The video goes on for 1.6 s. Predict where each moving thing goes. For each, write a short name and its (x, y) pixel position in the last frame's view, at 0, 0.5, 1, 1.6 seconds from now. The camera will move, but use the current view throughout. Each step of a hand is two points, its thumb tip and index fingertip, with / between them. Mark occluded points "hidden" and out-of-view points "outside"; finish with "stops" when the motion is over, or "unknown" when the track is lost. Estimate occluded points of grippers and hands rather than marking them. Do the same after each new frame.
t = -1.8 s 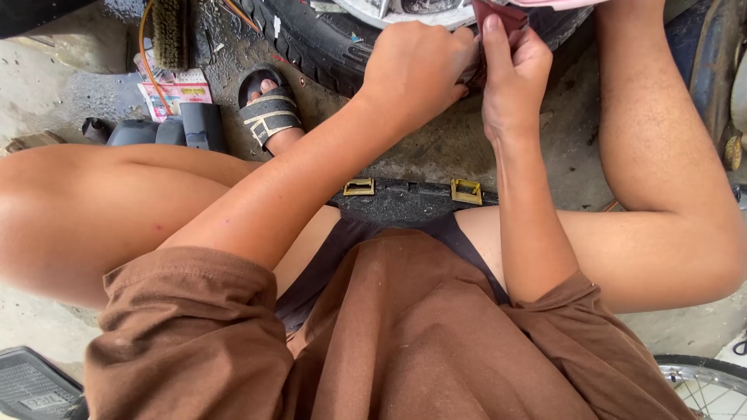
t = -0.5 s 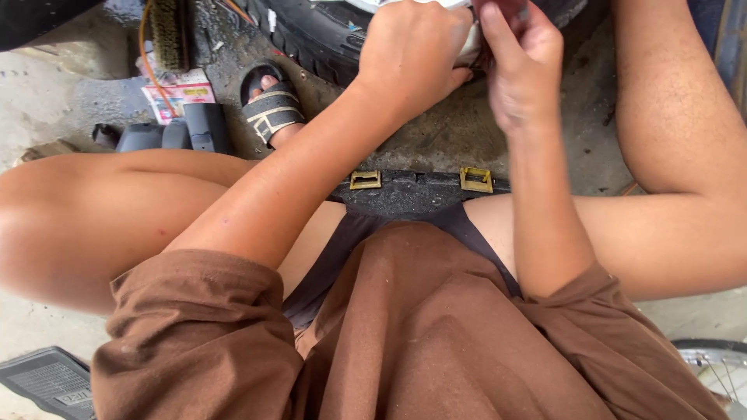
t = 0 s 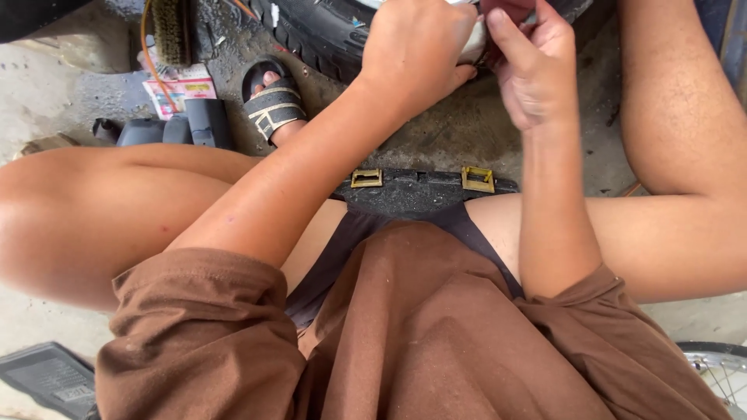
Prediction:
right hand: (494, 10)/(503, 12) (486, 14)/(488, 8) (526, 11)/outside outside/(481, 20)

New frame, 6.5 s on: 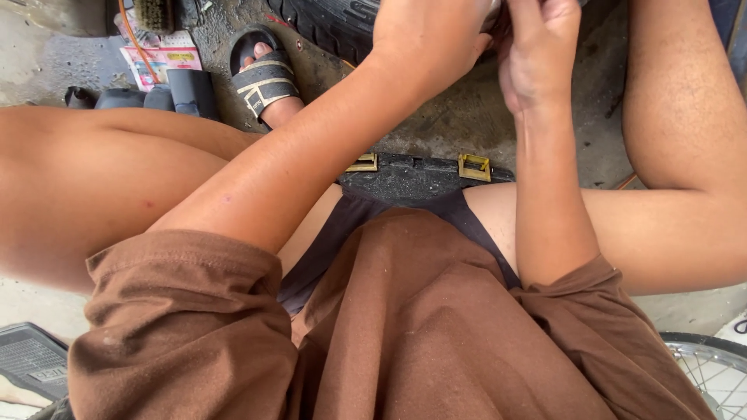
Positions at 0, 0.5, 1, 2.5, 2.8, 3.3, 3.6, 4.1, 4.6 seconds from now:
dark red folded sandpaper: hidden (507, 16) outside outside (539, 13) (514, 13) (516, 16) (516, 24) (506, 30)
right hand: outside outside outside outside outside outside outside/(541, 2) outside/(538, 17) outside/(530, 7)

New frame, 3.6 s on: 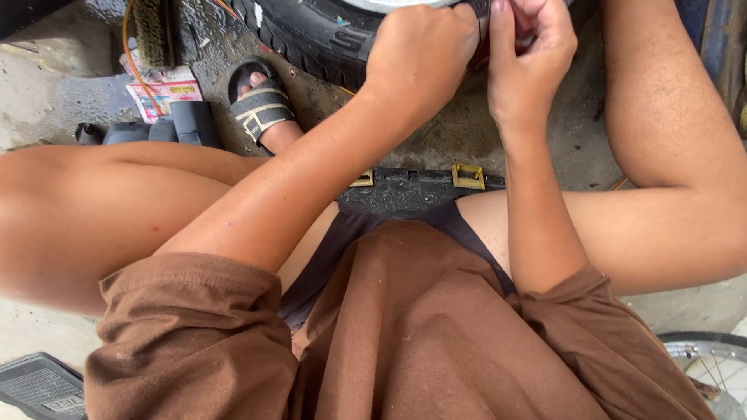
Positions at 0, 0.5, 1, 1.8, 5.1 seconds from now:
dark red folded sandpaper: (484, 37) (486, 43) (477, 50) (521, 41) (504, 33)
right hand: outside/(506, 24) (501, 2)/(506, 36) (499, 11)/(496, 28) outside/(538, 35) outside/(521, 18)

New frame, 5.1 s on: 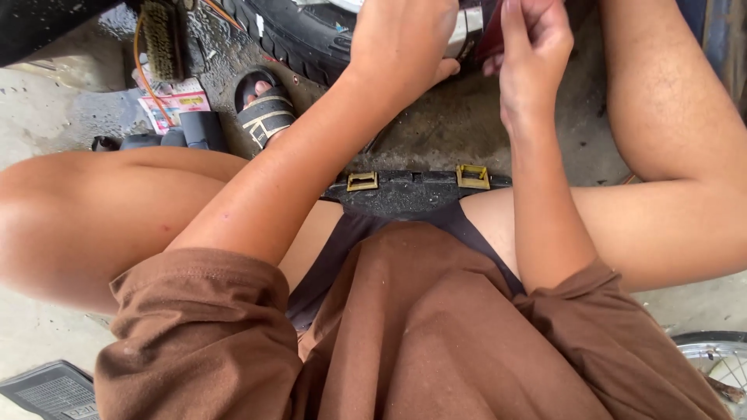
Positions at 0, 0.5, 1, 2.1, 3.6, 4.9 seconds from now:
dark red folded sandpaper: (490, 33) outside outside (482, 22) (474, 26) (469, 14)
silver metal part with black end: hidden (420, 37) (404, 43) (459, 42) (458, 41) hidden

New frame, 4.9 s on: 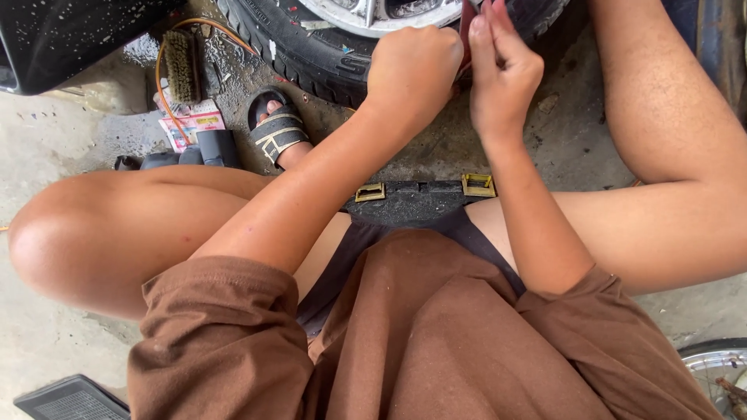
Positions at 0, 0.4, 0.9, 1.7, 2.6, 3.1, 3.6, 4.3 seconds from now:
dark red folded sandpaper: (469, 30) (505, 33) (501, 40) (472, 57) (457, 60) (463, 52) (474, 37) (480, 46)
left hand: (438, 67)/(439, 67) (449, 90)/(422, 66) (451, 86)/(422, 60) (449, 81)/(433, 57) (429, 53)/(432, 66) (441, 78)/(432, 63) (436, 57)/(435, 65) (439, 56)/(435, 65)
right hand: (478, 24)/(485, 2) (528, 10)/(509, 21) (499, 47)/(502, 28) (467, 66)/(474, 35) (449, 91)/(468, 42) (467, 79)/(474, 33) (469, 63)/(485, 17) (467, 68)/(486, 25)

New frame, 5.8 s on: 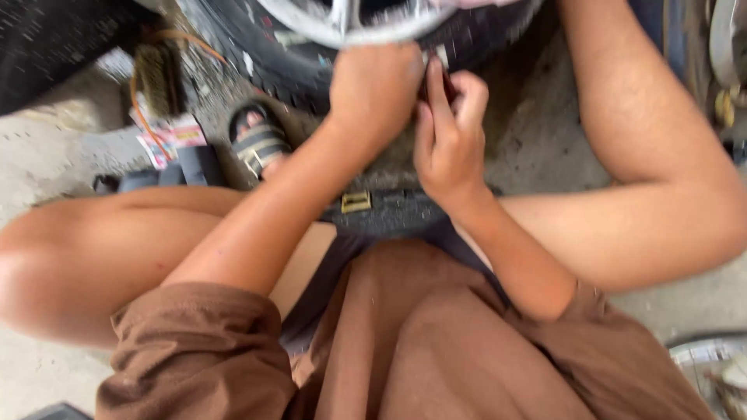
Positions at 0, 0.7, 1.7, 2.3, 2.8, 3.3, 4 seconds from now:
dark red folded sandpaper: (430, 77) (448, 61) (472, 55) (443, 52) (443, 53) (449, 49) (493, 54)
silver metal part with black end: (421, 70) (429, 61) (438, 71) (438, 71) (436, 64) (435, 69) (401, 64)
left hand: (405, 61)/(404, 82) (422, 82)/(408, 74) (429, 104)/(405, 84) (429, 101)/(412, 81) (419, 81)/(412, 85) (415, 65)/(416, 79) (413, 87)/(374, 63)
right hand: (427, 107)/(438, 64) (438, 91)/(449, 47) (466, 82)/(487, 48) (455, 60)/(450, 47) (451, 63)/(442, 75) (455, 64)/(454, 57) (533, 45)/(487, 43)

